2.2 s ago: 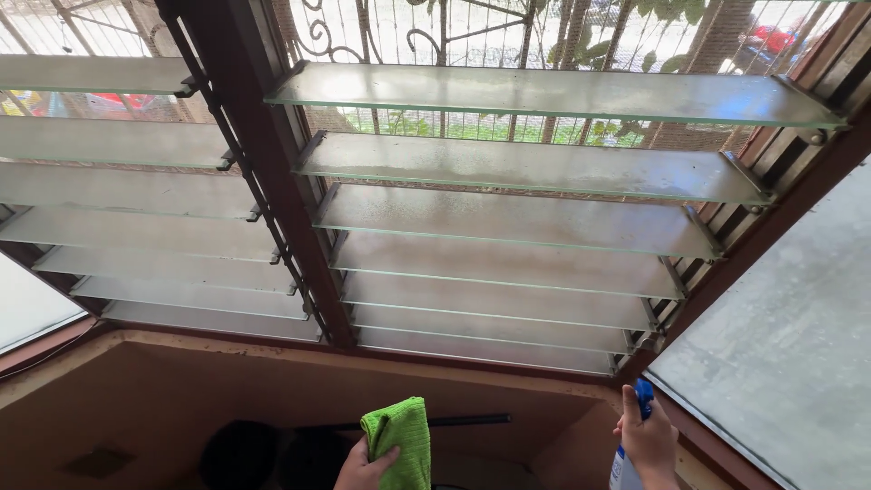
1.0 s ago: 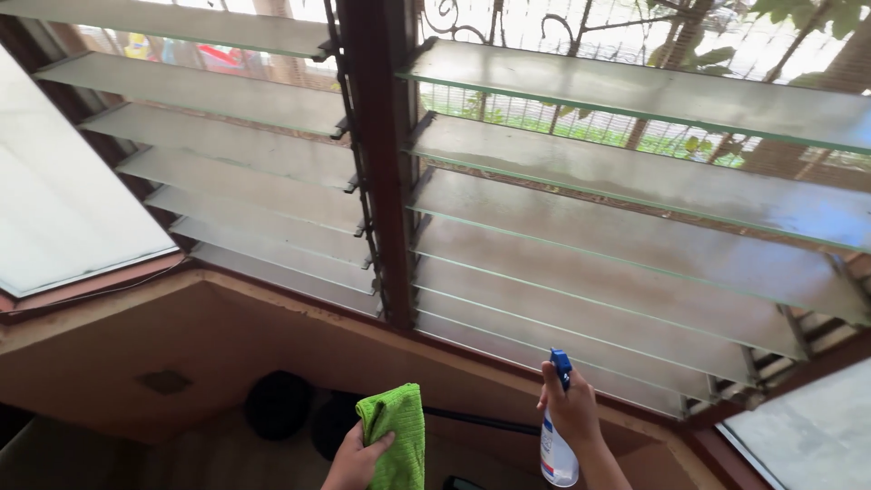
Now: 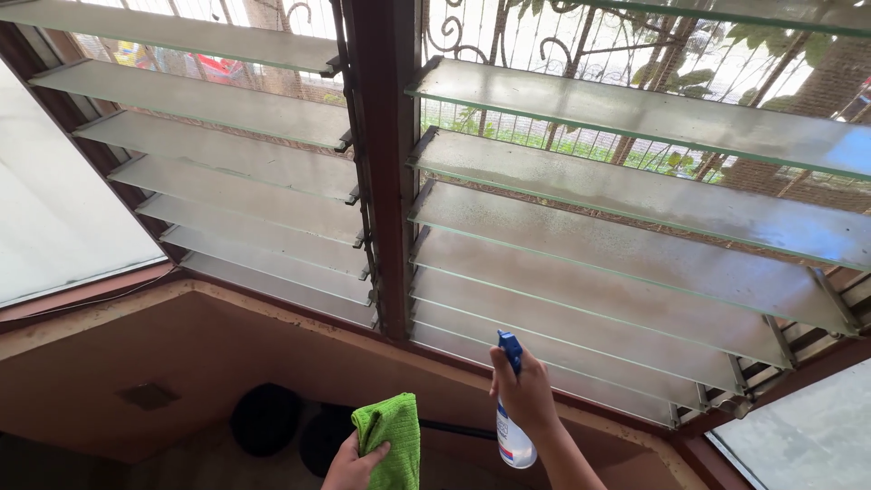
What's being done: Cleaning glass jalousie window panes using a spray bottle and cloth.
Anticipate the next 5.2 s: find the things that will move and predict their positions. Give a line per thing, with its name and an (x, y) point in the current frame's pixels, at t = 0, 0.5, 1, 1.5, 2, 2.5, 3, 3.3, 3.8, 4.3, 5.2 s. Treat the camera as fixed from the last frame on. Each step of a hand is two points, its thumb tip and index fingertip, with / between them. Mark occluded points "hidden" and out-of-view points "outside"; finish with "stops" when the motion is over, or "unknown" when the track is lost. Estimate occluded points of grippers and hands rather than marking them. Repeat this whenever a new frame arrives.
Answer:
green microfiber cloth: (391, 440) (414, 436) (452, 436) (469, 443) (451, 438) (416, 433) (369, 439) (362, 445) (364, 442) (376, 440) (421, 432)
spray bottle with blue nozzle: (513, 406) (628, 462) outside outside (730, 472) (610, 416) (507, 382) (485, 366) (494, 358) (551, 363) (744, 474)
left hand: (386, 440)/(390, 424) (410, 435)/(413, 419) (449, 433)/(451, 419) (464, 445)/(465, 426) (447, 440)/(448, 423) (412, 435)/(412, 417) (364, 443)/(365, 424) (356, 446)/(357, 426) (359, 440)/(356, 422) (371, 440)/(371, 421) (417, 428)/(418, 410)
right hand: (494, 350)/(496, 369) (638, 396)/(627, 396) (731, 438)/(712, 458) (805, 436)/(777, 443) (753, 399)/(731, 397) (608, 353)/(596, 370) (484, 319)/(484, 342) (464, 304)/(467, 331) (485, 296)/(473, 300) (565, 299)/(546, 312) (825, 414)/(773, 403)

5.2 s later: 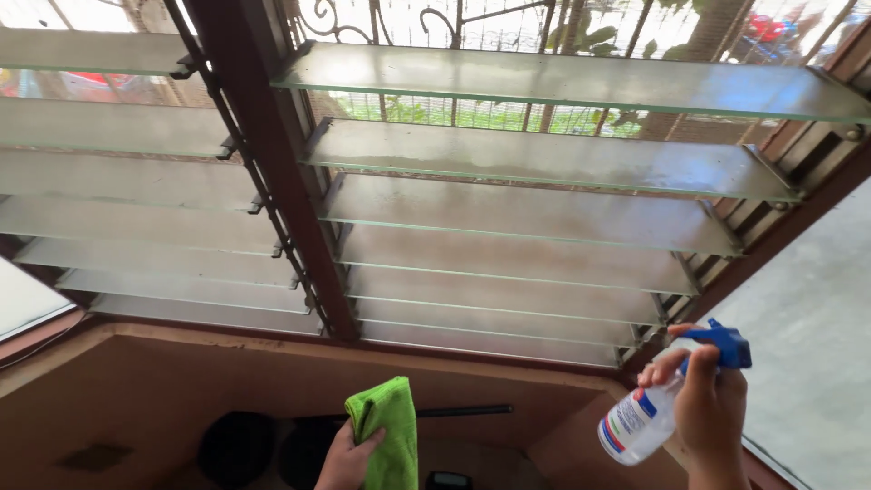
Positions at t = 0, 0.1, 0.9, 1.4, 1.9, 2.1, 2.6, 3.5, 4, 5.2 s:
green microfiber cloth: (386, 431) (390, 422) (408, 450) (354, 365) (395, 304) (397, 298) (408, 299) (567, 311) (603, 320) (560, 376)
spray bottle with blue nozzle: (659, 403) (661, 421) (690, 451) (559, 426) (492, 409) (480, 397) (542, 406) (624, 464) (652, 487) outside
left hand: (381, 429)/(381, 411) (380, 414)/(380, 398) (387, 428)/(392, 423) (360, 354)/(337, 352) (417, 316)/(402, 303) (414, 304)/(389, 286) (430, 297)/(414, 285) (598, 322)/(584, 300) (625, 323)/(632, 301) (549, 368)/(557, 348)
right hand: (711, 337)/(675, 335) (711, 365)/(675, 348) (692, 418)/(705, 398) (550, 392)/(559, 402) (478, 384)/(481, 362) (466, 376)/(469, 354) (526, 384)/(526, 362) (612, 437)/(612, 409) (640, 458)/(643, 431) (634, 457)/(636, 432)

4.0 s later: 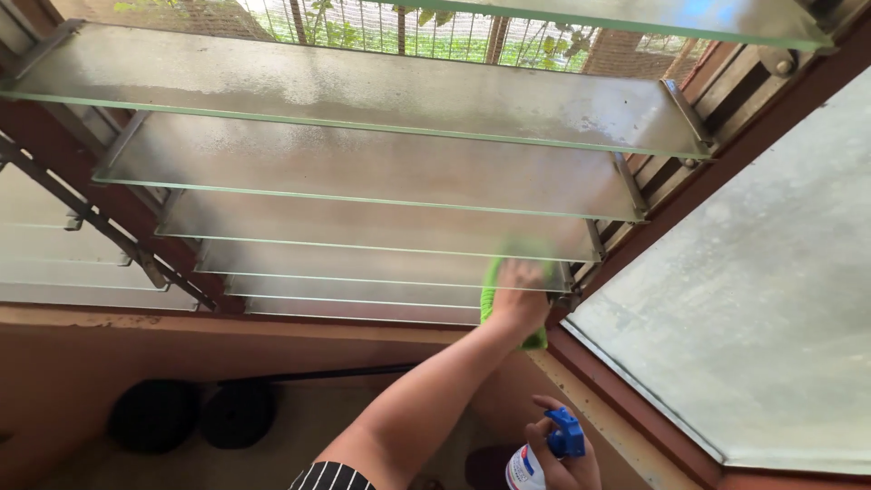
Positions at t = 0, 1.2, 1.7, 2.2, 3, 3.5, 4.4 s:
green microfiber cloth: (514, 286) (447, 358) (260, 291) (292, 282) (419, 279) (492, 280) (294, 300)
spray bottle with blue nozzle: (539, 459) (531, 464) (462, 453) (427, 462) (483, 457) (529, 484) (455, 454)
left hand: (536, 289)/(546, 265) (435, 350)/(448, 326) (274, 313)/(267, 286) (276, 250)/(270, 241) (432, 276)/(425, 255) (514, 287)/(515, 274) (248, 293)/(270, 278)
right hand: (531, 431)/(540, 402) (524, 431)/(532, 403) (452, 417)/(458, 393) (410, 439)/(415, 408) (469, 434)/(471, 405) (516, 457)/(524, 433) (435, 444)/(440, 415)

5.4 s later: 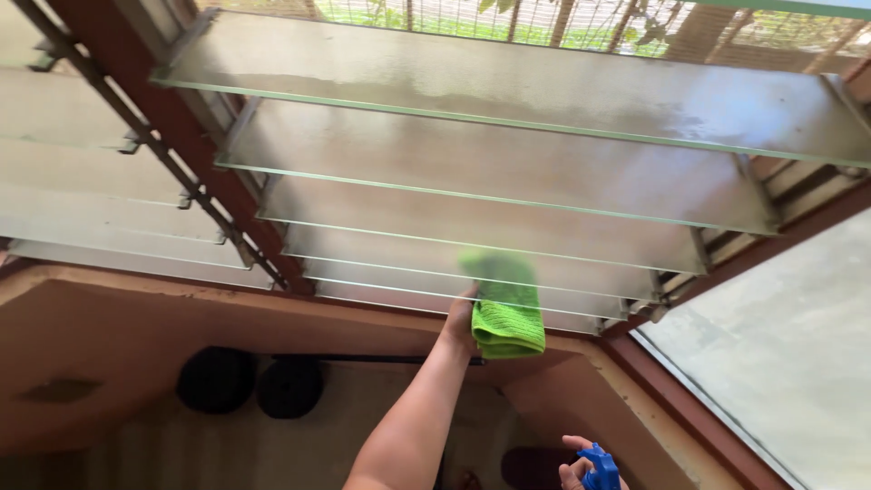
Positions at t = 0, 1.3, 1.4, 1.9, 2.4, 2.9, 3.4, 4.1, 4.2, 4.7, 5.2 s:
green microfiber cloth: (505, 304) (595, 336) (595, 339) (590, 378) (326, 335) (332, 312) (251, 337) (301, 315) (310, 313) (323, 288) (334, 282)
spray bottle with blue nozzle: (596, 474) outside outside outside (584, 464) (439, 408) (377, 365) (381, 370) (386, 372) (415, 396) (413, 394)
left hand: (478, 275)/(508, 285) (578, 305)/(595, 312) (580, 311)/(598, 319) (573, 345)/(591, 352) (301, 324)/(320, 316) (306, 297)/(321, 289) (231, 326)/(251, 320) (303, 307)/(286, 293) (313, 309)/(304, 295) (337, 285)/(330, 283) (343, 291)/(338, 288)
right hand: (562, 458)/(573, 439) (595, 482)/(608, 460) (595, 479)/(610, 460) (605, 489)/(624, 462) (562, 453)/(580, 432) (404, 368)/(421, 348) (341, 321)/(362, 317) (348, 325)/(364, 318) (355, 325)/(374, 323) (379, 348)/(395, 339) (377, 352)/(390, 346)

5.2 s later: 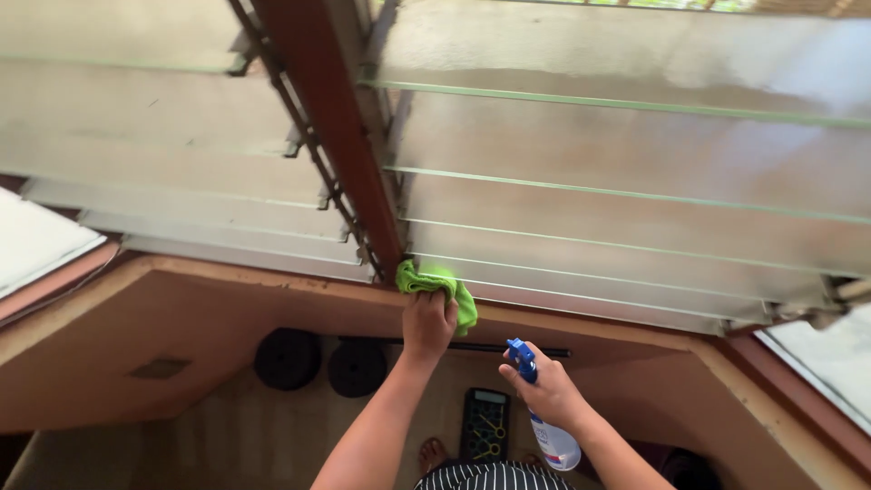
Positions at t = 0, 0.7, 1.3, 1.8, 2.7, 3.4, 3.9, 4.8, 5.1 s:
green microfiber cloth: (441, 291) (407, 335) (450, 275) (467, 271) (631, 298) (686, 310) (689, 317) (626, 350) (604, 372)
spray bottle with blue nozzle: (544, 415) (567, 425) (571, 433) (583, 435) (694, 477) outside outside (742, 458) (728, 424)
left hand: (452, 300)/(445, 297) (422, 333)/(407, 326) (468, 287)/(456, 265) (478, 268)/(468, 239) (657, 306)/(654, 280) (706, 319)/(707, 314) (705, 341)/(709, 336) (606, 337)/(612, 328) (589, 360)/(593, 348)
right hand: (501, 369)/(510, 361) (529, 383)/(536, 374) (533, 392)/(539, 383) (548, 394)/(553, 385) (667, 430)/(669, 418) (699, 457)/(698, 450) (697, 451)/(698, 441) (726, 392)/(730, 394) (713, 353)/(721, 362)

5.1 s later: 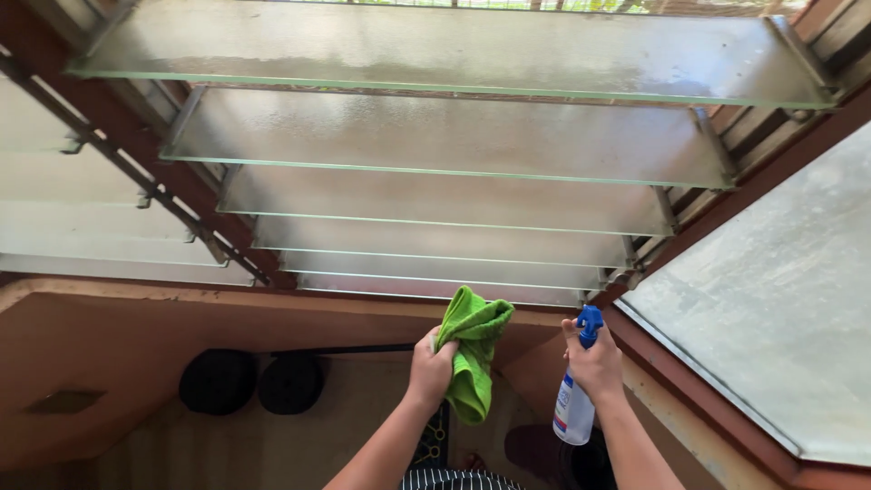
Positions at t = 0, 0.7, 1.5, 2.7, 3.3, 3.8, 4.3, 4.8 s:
green microfiber cloth: (471, 348) (396, 360) (311, 393) (270, 400) (292, 390) (302, 384) (304, 388) (316, 385)
spray bottle with blue nozzle: (578, 384) (520, 370) (420, 359) (368, 352) (396, 362) (411, 362) (414, 369) (438, 381)
left hand: (456, 339)/(462, 327) (379, 350)/(386, 338) (289, 388)/(297, 375) (249, 399)/(257, 383) (272, 385)/(279, 372) (281, 378)/(289, 367) (285, 381)/(292, 367) (296, 378)/(304, 366)
right hand: (562, 320)/(576, 328) (496, 311)/(513, 328) (386, 309)/(408, 317) (327, 307)/(350, 309) (364, 309)/(384, 312) (380, 310)/(402, 323) (386, 314)/(405, 324) (423, 320)/(436, 337)

